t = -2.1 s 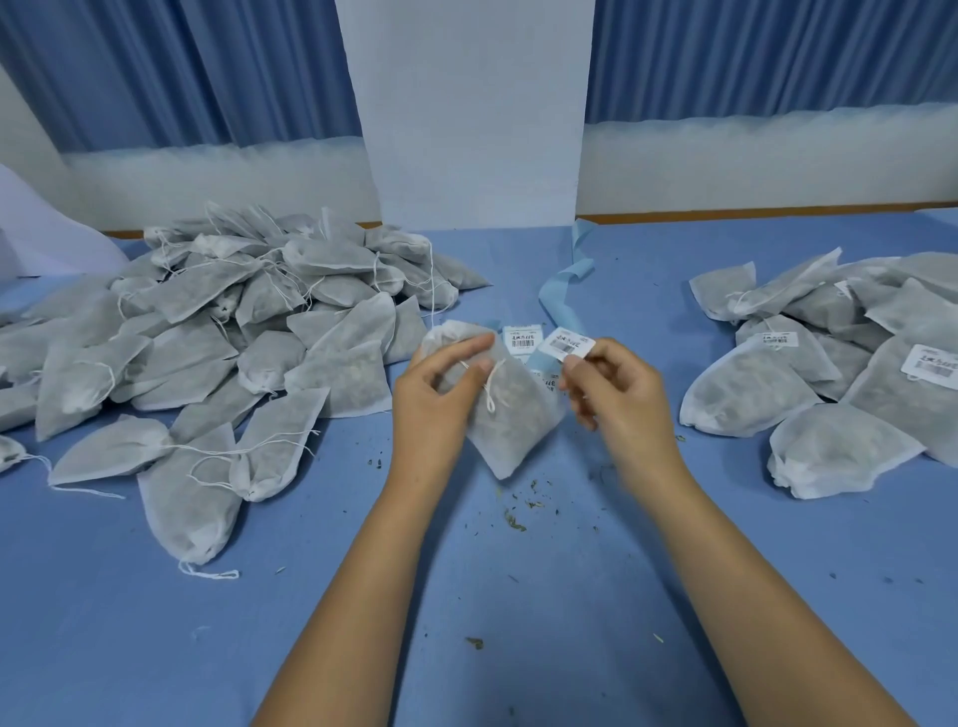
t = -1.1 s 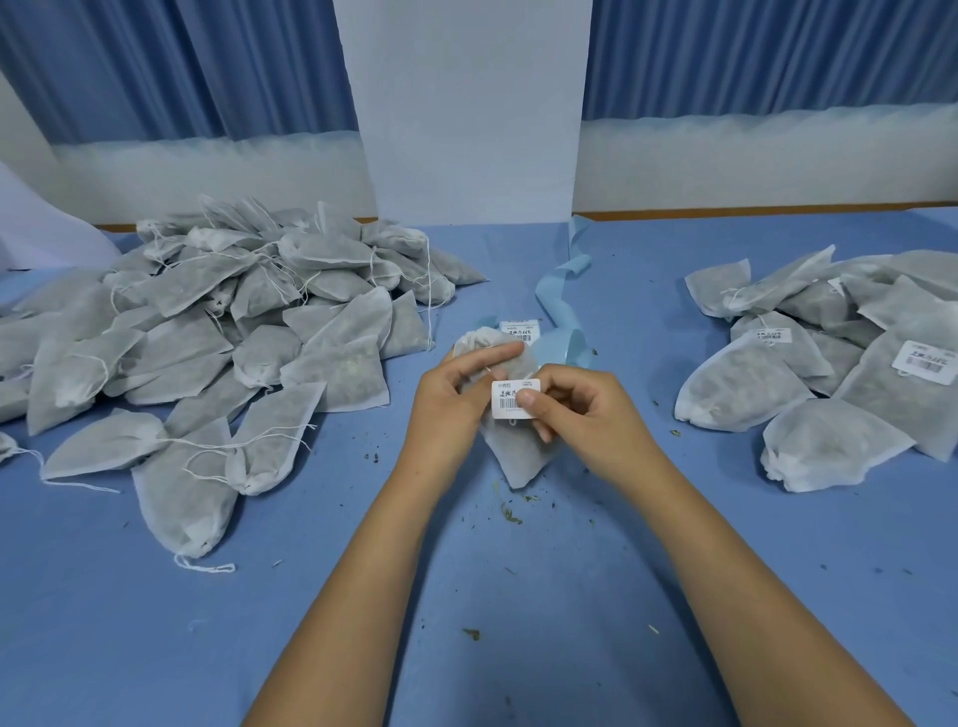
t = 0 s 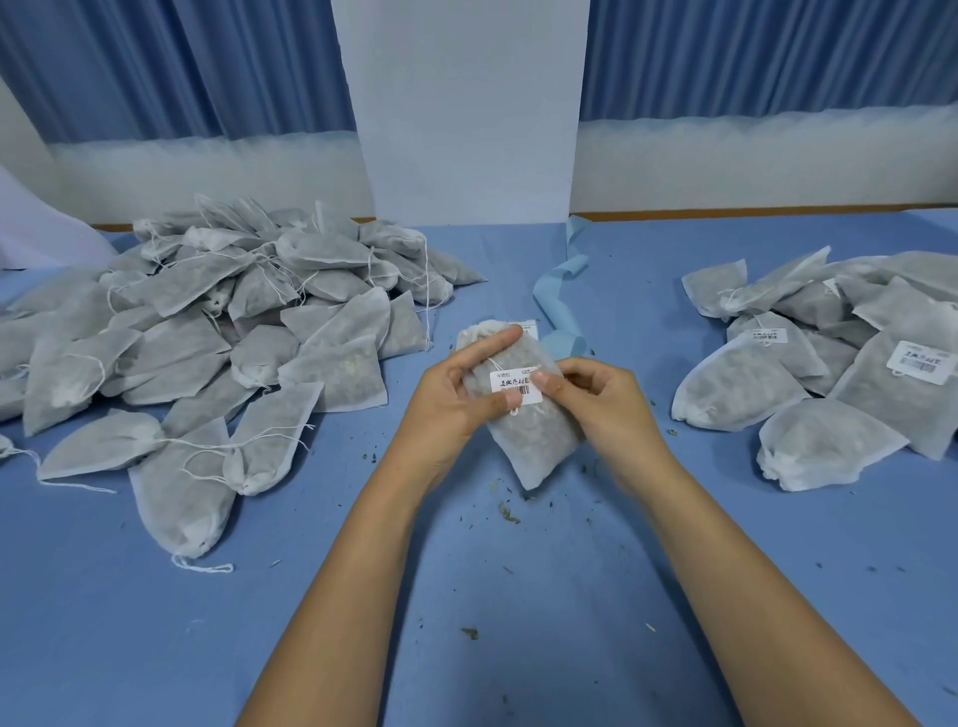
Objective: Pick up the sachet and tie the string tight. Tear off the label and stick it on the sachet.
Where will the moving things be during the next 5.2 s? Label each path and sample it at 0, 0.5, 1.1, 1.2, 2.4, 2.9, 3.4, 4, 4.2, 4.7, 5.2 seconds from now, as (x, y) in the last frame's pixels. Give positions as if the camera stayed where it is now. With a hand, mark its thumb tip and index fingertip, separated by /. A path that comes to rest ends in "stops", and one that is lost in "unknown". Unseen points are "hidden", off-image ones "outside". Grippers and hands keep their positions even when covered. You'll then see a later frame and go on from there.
white mesh herb sachet (first): (521, 408) (562, 402) (798, 324) stops
white mesh herb sachet (second): (337, 376) (337, 376) (337, 376) (337, 376) (486, 378) (419, 361) (449, 412) (445, 417) (444, 419) (442, 418) (464, 411)
white barcode label (first): (516, 387) (560, 381) (806, 305) stops
left hand: (526, 402)/(521, 333) (550, 379)/(556, 354) (663, 387)/(684, 357) (604, 368)/(620, 343) (454, 344)/(469, 358) (389, 357)/(394, 344) (534, 405)/(544, 421) (542, 421)/(537, 425) (548, 436)/(542, 431) (552, 444)/(549, 442) (545, 411)/(539, 414)
right hand: (530, 374)/(529, 380) (581, 410)/(569, 413) (733, 367)/(728, 366) (670, 368)/(662, 369) (509, 433)/(515, 358) (527, 419)/(511, 438) (536, 413)/(534, 433) (551, 412)/(541, 433) (551, 435)/(549, 444) (555, 441)/(550, 446) (558, 403)/(557, 418)

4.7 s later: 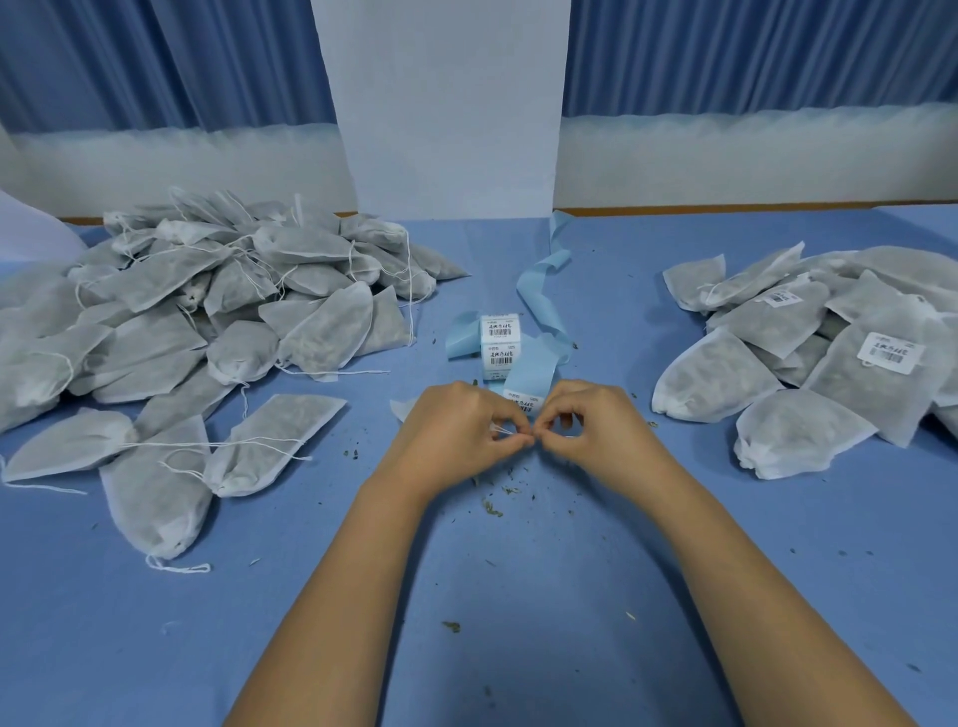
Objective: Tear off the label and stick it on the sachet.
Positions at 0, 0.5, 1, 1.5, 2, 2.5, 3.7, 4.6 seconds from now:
white mesh herb sachet (second): (424, 412) (445, 405) (469, 398) (495, 406) (514, 397) (524, 398) (516, 367) (508, 366)
left hand: (534, 437)/(531, 435) (527, 404)/(521, 408) (450, 323)/(453, 332) (389, 329)/(379, 304) (522, 364)/(540, 349) (525, 380)/(523, 369) (503, 387)/(527, 381) (515, 397)/(510, 377)
right hand: (537, 434)/(532, 440) (540, 396)/(539, 411) (510, 405)/(513, 390) (498, 421)/(505, 404) (513, 401)/(508, 371) (544, 374)/(542, 372) (536, 388)/(529, 383) (526, 398)/(534, 386)

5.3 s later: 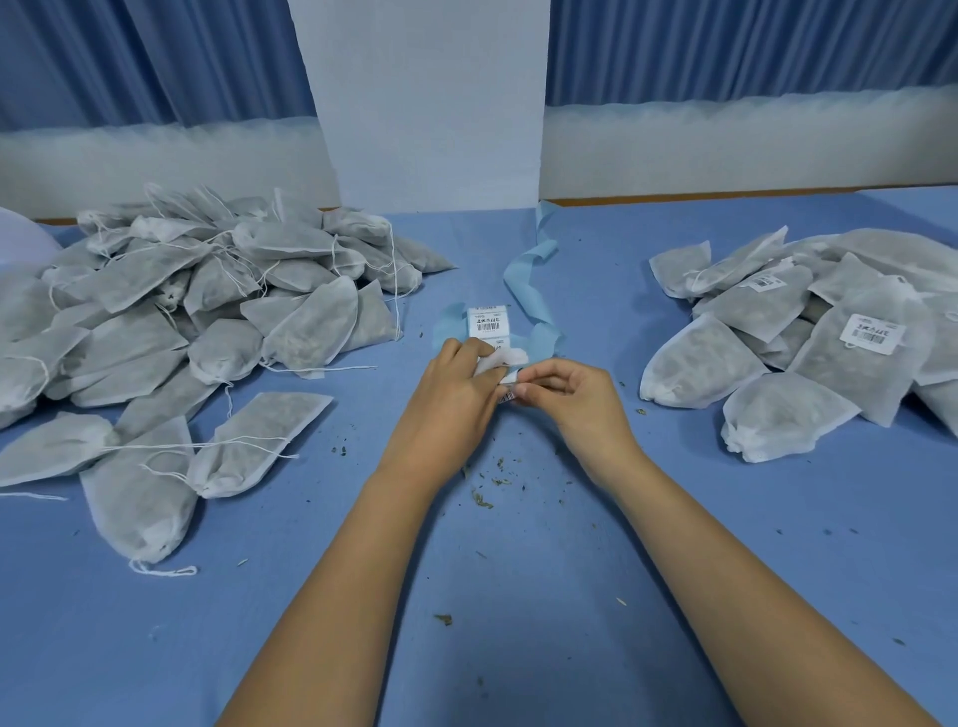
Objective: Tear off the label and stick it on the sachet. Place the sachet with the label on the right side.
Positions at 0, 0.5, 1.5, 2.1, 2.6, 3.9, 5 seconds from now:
white mesh herb sachet (second): (498, 363) (431, 333) (479, 354) (498, 386) (507, 393) (784, 271) (758, 287)
white mesh herb sachet (third): (313, 324) (313, 324) (313, 324) (313, 324) (313, 324) (313, 324) (345, 321)
white barcode label (second): (509, 387) (508, 396) (531, 372) (514, 362) (528, 366) (835, 258) (788, 296)
left hand: (498, 378)/(499, 361) (424, 344)/(443, 367) (513, 364)/(497, 325) (510, 376)/(521, 341) (514, 369)/(525, 342) (666, 301)/(615, 267) (364, 355)/(323, 361)
right hand: (515, 391)/(516, 381) (525, 386)/(527, 380) (540, 362)/(532, 386) (522, 362)/(527, 379) (515, 370)/(545, 392) (770, 305)/(750, 316) (571, 346)/(562, 348)

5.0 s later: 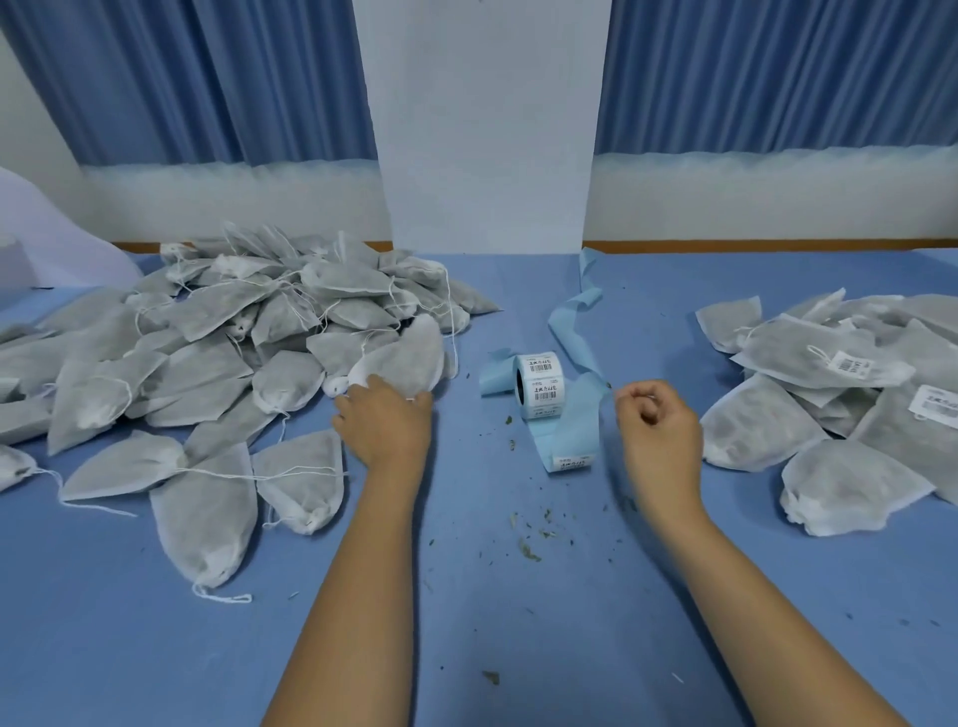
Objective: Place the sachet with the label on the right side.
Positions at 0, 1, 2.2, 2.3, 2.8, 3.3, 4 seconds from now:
white mesh herb sachet (third): (401, 361) (545, 384) (463, 452) (468, 455) (467, 452) (496, 456) (498, 465)
left hand: (414, 394)/(375, 397) (531, 353)/(528, 364) (579, 421)/(584, 436) (582, 409)/(595, 419) (584, 436)/(585, 434) (572, 407)/(585, 405) (582, 417)/(586, 433)
right hand: (624, 400)/(616, 402) (563, 402)/(575, 378) (633, 387)/(632, 392) (617, 395)/(615, 402) (606, 399)/(601, 409) (597, 408)/(594, 417) (670, 386)/(659, 389)

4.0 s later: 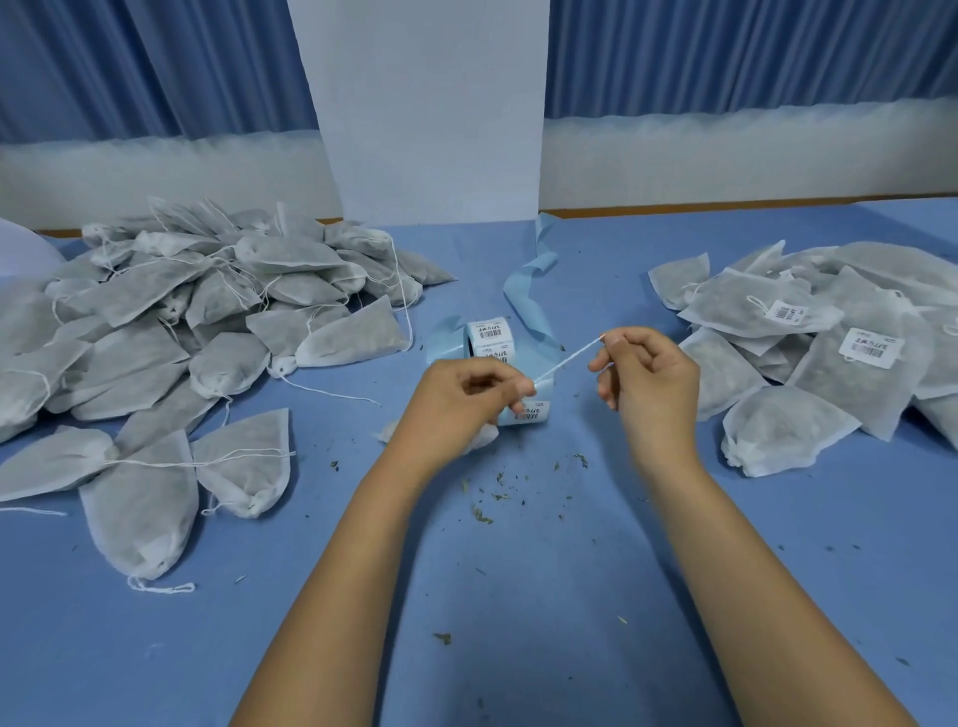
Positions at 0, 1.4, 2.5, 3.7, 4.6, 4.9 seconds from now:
white mesh herb sachet (third): (440, 430) (440, 421) hidden (496, 368) (502, 359) (500, 359)
white barcode label (third): (528, 412) (528, 412) (528, 412) hidden (520, 395) (511, 392)
left hand: (526, 378)/(530, 393) (512, 366)/(521, 376) (505, 379)/(510, 379) (494, 349)/(459, 286) (502, 393)/(519, 380) (516, 402)/(512, 383)
right hand: (613, 342)/(602, 345) (518, 377)/(528, 371) (573, 353)/(566, 364) (502, 387)/(503, 393) (516, 401)/(518, 386) (521, 401)/(529, 392)

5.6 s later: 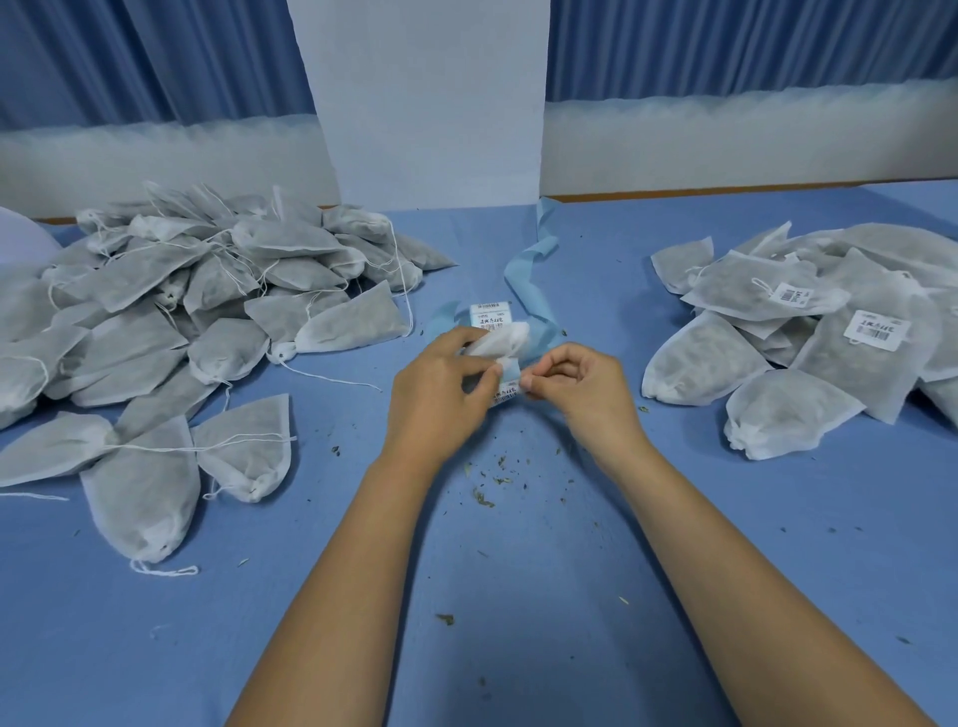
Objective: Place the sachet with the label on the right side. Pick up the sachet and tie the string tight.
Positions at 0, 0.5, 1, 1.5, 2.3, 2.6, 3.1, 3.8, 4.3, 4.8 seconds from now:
white mesh herb sachet (third): (493, 348) (489, 327) (483, 320) (509, 342) (515, 350) (515, 349) (567, 322) (619, 313) stops
white mesh herb sachet (fourth): (353, 322) (353, 322) (353, 322) (353, 322) (353, 322) (353, 322) (353, 322) (355, 317) (374, 330) (476, 310)
white barcode label (third): (506, 390) (519, 365) (533, 363) (516, 356) (516, 351) (518, 351) (567, 305) (624, 302) stops
left hand: (493, 363)/(500, 370) (487, 342)/(492, 336) (502, 344)/(493, 316) (500, 368)/(516, 311) (505, 353)/(519, 314) (510, 339)/(489, 277) (521, 332)/(504, 285) (391, 332)/(368, 296) (376, 351)/(355, 353) (457, 299)/(479, 301)
right hand: (521, 383)/(536, 376) (529, 339)/(513, 375) (553, 362)/(554, 373) (525, 352)/(543, 373) (517, 357)/(551, 387) (531, 348)/(535, 340) (575, 326)/(567, 332) (580, 345)/(573, 346) (564, 343)/(553, 341) (488, 386)/(508, 347)

